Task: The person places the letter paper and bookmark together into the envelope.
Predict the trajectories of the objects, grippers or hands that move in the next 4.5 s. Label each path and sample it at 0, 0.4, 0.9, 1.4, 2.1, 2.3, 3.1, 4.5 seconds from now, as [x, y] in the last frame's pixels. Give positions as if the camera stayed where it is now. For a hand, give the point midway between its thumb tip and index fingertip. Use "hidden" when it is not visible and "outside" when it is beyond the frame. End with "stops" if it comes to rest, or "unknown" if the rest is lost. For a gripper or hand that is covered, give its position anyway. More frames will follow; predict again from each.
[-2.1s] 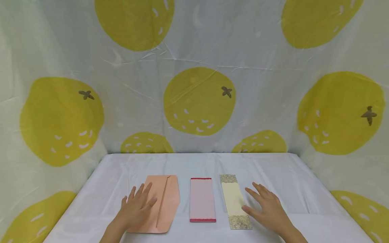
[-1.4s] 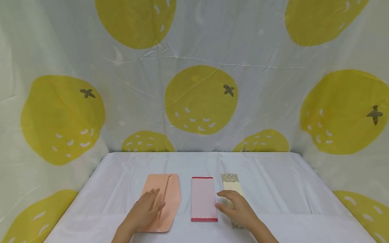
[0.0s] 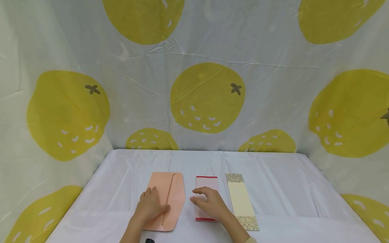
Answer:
left hand: [165, 199] [164, 196] [161, 193] [162, 192] [169, 192] stops
right hand: [195, 196] [193, 196] [189, 195] [185, 192] [185, 194] [185, 194] [186, 194] [189, 189]

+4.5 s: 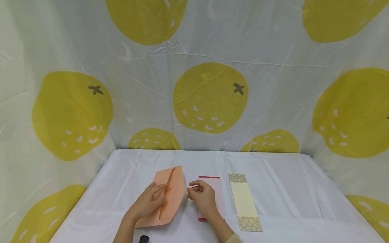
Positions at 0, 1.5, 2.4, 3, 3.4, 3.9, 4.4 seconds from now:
pink letter paper with red edges: [211, 198] [211, 198] [209, 199] [208, 201] [207, 199] [205, 196] [201, 194]
right hand: [191, 189] [226, 195] [225, 198] [222, 196] [221, 197] [220, 194] [216, 191]

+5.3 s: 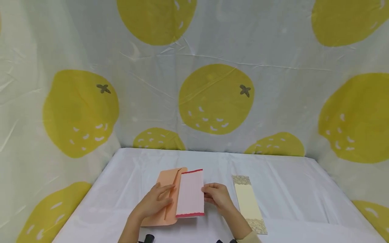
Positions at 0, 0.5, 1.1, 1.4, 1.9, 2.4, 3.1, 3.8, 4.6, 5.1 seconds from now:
pink letter paper with red edges: [191, 193] [187, 191] [184, 192] [181, 192] [178, 193] [177, 194] [174, 195] stops
right hand: [206, 189] [202, 187] [198, 188] [196, 189] [189, 189] [187, 190] [183, 195] [179, 197] [177, 198] [180, 194]

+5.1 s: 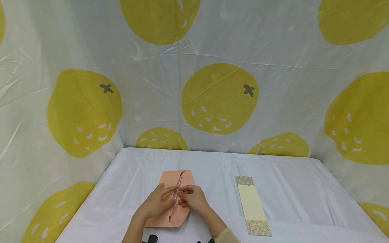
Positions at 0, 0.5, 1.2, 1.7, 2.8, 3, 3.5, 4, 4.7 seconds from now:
right hand: [183, 194] [193, 196] [220, 198] [242, 200] [269, 197] [268, 198] [264, 199] [262, 201] [259, 198]

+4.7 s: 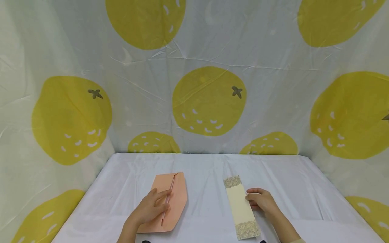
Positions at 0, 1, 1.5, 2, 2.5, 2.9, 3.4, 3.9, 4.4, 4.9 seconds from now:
cream bookmark with patterned ends: [240, 205] [227, 203] [212, 200] [205, 200] [196, 200] [189, 200] [184, 199] [181, 199] [177, 200] [174, 200]
right hand: [251, 197] [238, 194] [223, 191] [216, 189] [207, 191] [200, 191] [196, 193] [194, 193] [191, 194] [187, 194]

